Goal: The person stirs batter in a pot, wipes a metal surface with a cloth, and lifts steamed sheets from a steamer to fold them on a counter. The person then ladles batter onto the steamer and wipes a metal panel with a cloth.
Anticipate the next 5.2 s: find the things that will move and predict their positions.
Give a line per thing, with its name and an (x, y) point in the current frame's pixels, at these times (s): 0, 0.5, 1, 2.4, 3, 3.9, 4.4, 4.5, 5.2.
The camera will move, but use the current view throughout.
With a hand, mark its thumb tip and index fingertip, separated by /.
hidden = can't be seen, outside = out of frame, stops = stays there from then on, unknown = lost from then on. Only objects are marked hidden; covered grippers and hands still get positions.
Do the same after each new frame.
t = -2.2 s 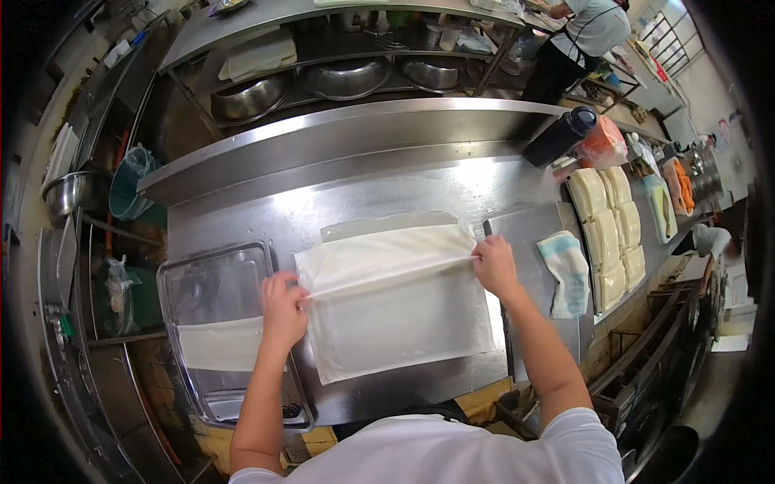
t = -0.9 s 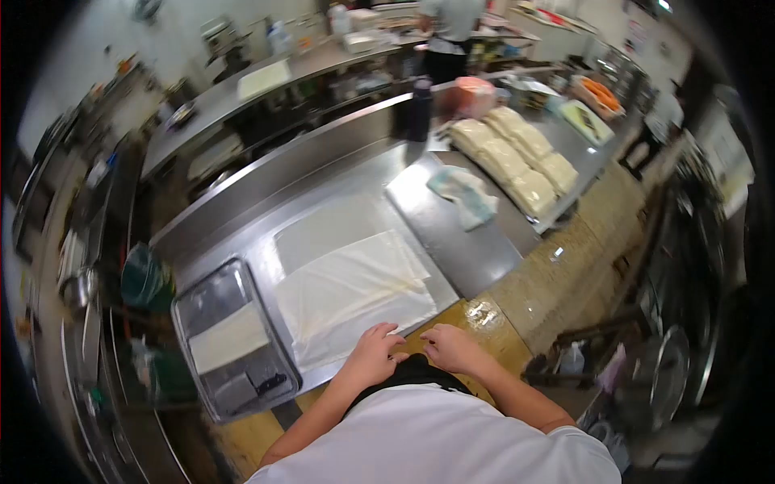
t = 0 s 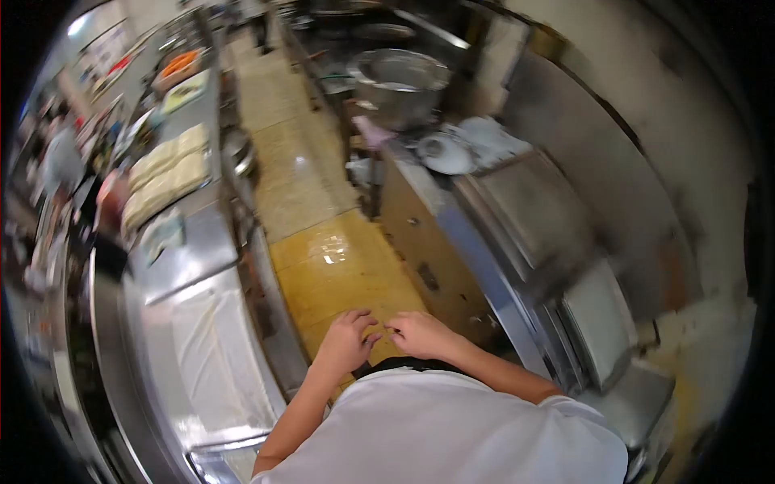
white steaming cloth: (598, 319) (598, 319) (598, 319) (594, 330) (638, 318) (674, 280) (631, 318) (621, 317) (586, 318)
left hand: (377, 335)/(374, 323) (541, 334)/(541, 325) (580, 304)/(581, 302) (599, 282)/(597, 278) (627, 266)/(630, 264) (679, 190)/(673, 193) (631, 256)/(628, 258) (606, 274)/(605, 275) (564, 304)/(568, 303)
right hand: (393, 336)/(390, 328) (575, 335)/(573, 332) (604, 366)/(606, 363) (626, 347)/(626, 347) (667, 351)/(668, 346) (721, 319)/(719, 318) (660, 366)/(659, 365) (639, 373)/(638, 372) (596, 337)/(597, 339)

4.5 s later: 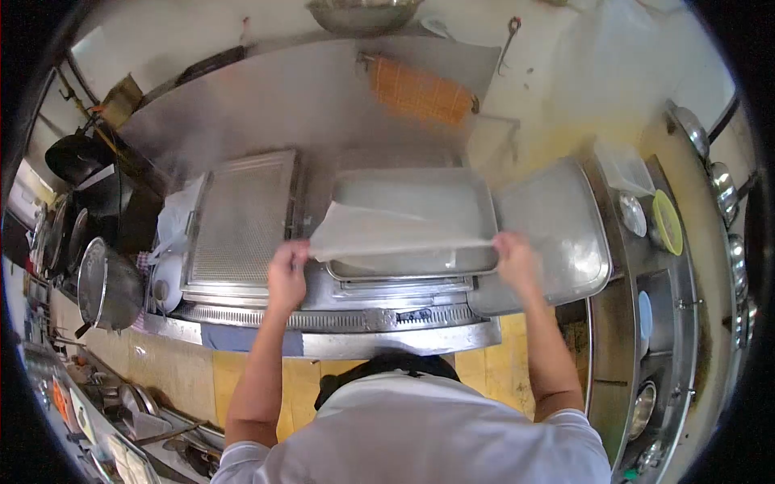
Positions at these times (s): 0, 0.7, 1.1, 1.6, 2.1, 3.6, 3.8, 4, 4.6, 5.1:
white steaming cloth: (394, 234) (382, 253) (388, 255) (394, 247) (391, 235) (445, 139) (445, 138) (410, 217) (413, 195) (334, 101)
left hand: (301, 252)/(303, 252) (321, 306)/(322, 303) (318, 304)/(318, 301) (328, 250)/(328, 250) (313, 196)/(315, 200) (264, 36)/(274, 39) (256, 64)/(266, 69) (319, 237)/(326, 233) (301, 184)/(304, 178) (140, 65)/(152, 68)
right hand: (501, 243)/(499, 241) (415, 251)/(422, 246) (454, 205)/(459, 206) (415, 280)/(419, 251) (470, 228)/(464, 222) (596, 85)/(586, 77) (598, 105)/(592, 100) (507, 224)/(503, 222) (517, 171)/(516, 171) outside

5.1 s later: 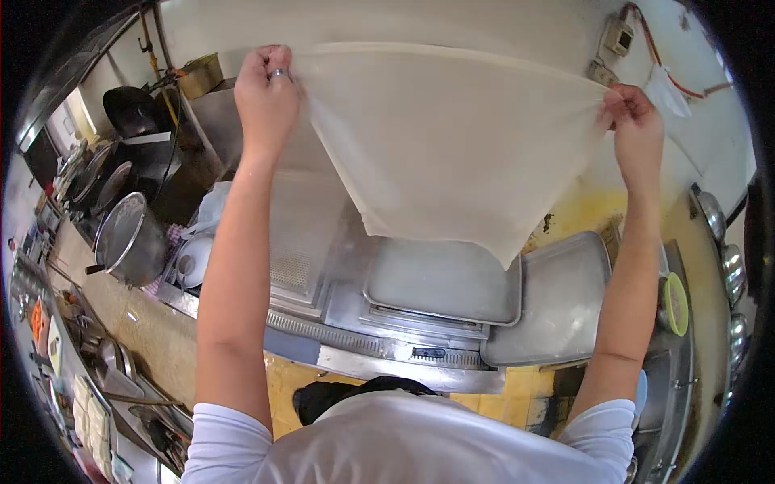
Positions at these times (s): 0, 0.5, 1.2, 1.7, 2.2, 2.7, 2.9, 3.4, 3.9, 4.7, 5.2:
white steaming cloth: (442, 148) (250, 174) (178, 201) (165, 206) (232, 274) (273, 283) (278, 275) (282, 268) (281, 266) (289, 255) (287, 250)
left hand: (283, 52)/(289, 60) (117, 124)/(123, 121) (91, 161)/(95, 159) (79, 168)/(83, 166) (168, 228)/(170, 227) (221, 232)/(220, 231) (229, 214)/(228, 213) (245, 192)/(244, 193) (244, 194)/(243, 195) (250, 179)/(248, 176) (243, 191)/(247, 180)
right hand: (613, 96)/(606, 91) (370, 59)/(380, 65) (181, 151)/(191, 151) (176, 152)/(190, 150) (271, 264)/(274, 266) (320, 257)/(324, 258) (328, 237)/(332, 239) (336, 205)/(341, 208) (330, 217)/(334, 219) (339, 194)/(346, 193) (272, 202)/(285, 197)

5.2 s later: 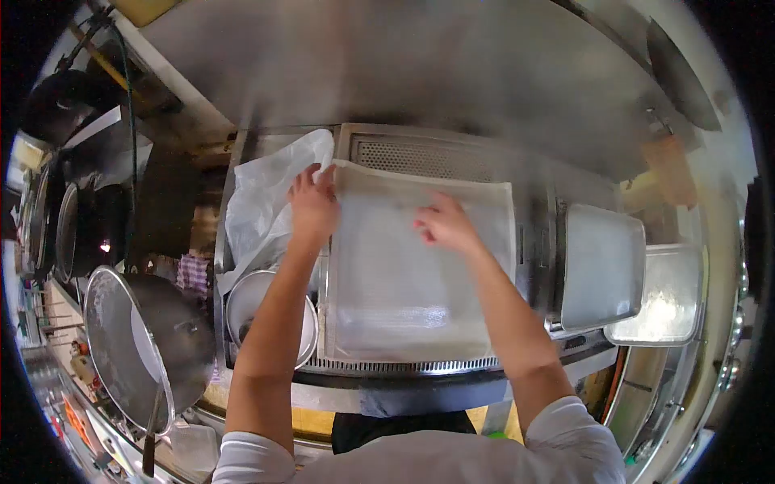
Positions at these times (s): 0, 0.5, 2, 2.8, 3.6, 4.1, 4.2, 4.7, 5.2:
white steaming cloth: (420, 264) (420, 265) (414, 257) (417, 284) stops
long ladle with wooden handle: (155, 414) (155, 414) (155, 414) (155, 414) (155, 414) (155, 414) (155, 414) (111, 379) (159, 370)
left hand: (328, 189)/(332, 166) (328, 185)/(340, 162) (358, 413)/(353, 401) (336, 460)/(331, 450) (384, 426)/(381, 413) (287, 465)/(272, 453) (244, 478)/(227, 468) (159, 470)/(148, 463) (157, 443)/(150, 434)
right hand: (416, 213)/(421, 191) (346, 251)/(341, 249) (494, 206)/(504, 182) (399, 333)/(399, 326) (499, 344)/(499, 340) (300, 459)/(280, 441) (247, 475)/(209, 455) (100, 431)/(92, 428) (156, 454)/(160, 450)

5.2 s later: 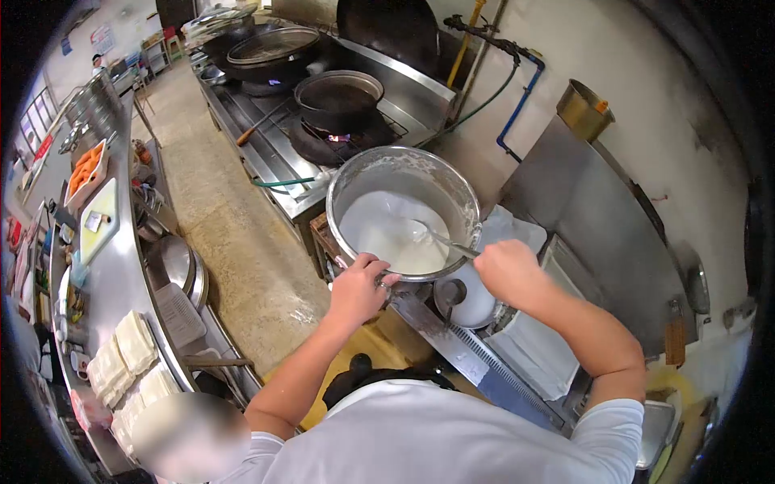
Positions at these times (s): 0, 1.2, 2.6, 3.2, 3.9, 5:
long ladle with wooden handle: (454, 246) (433, 262) (443, 249) (481, 270) (438, 193) (338, 217)
small metal measuring cup: (451, 293) (451, 293) hidden hidden (453, 292) (411, 201)
left hand: (394, 278)/(386, 268) (394, 277)/(386, 268) (398, 277)/(392, 269) (503, 296)/(511, 292) (455, 185)/(461, 186) (345, 209)/(351, 199)
right hand: (489, 272)/(492, 274) (463, 278)/(471, 278) (489, 289)/(486, 300) (550, 330)/(533, 312) (446, 302)/(445, 305) (427, 207)/(424, 208)

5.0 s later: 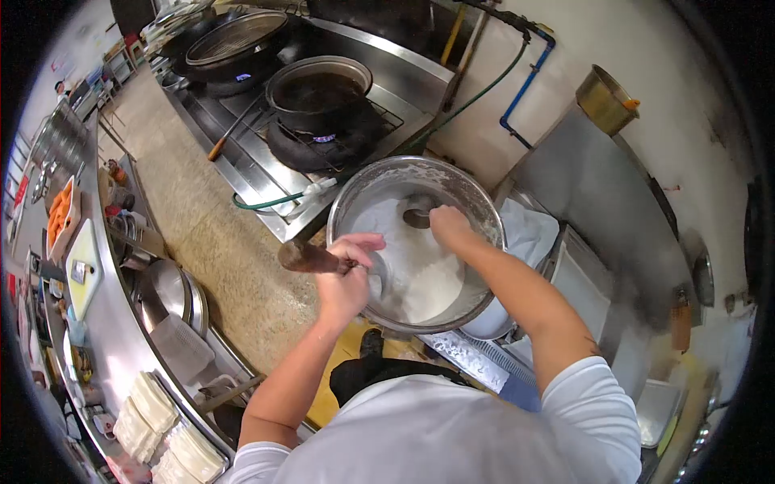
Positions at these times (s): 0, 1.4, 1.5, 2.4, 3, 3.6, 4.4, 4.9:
long ladle with wooden handle: (345, 266) (379, 305) stops
small metal measuring cup: (419, 213) (545, 275) (565, 289) (588, 325) (576, 338) (605, 309) (615, 338) (616, 343)
left hand: (356, 267)/(363, 261) (501, 354)/(498, 347) (521, 354)/(519, 345) (551, 364)/(553, 355) (535, 354)/(538, 345) (546, 351)/(551, 339) (583, 311)/(575, 284) (591, 342)/(596, 313)
right hand: (441, 224)/(436, 223) (567, 299)/(563, 303) (582, 312)/(580, 314) (585, 339)/(585, 344) (574, 357)/(573, 353) (598, 327)/(599, 322) (606, 362)/(611, 350) (608, 369)/(612, 357)

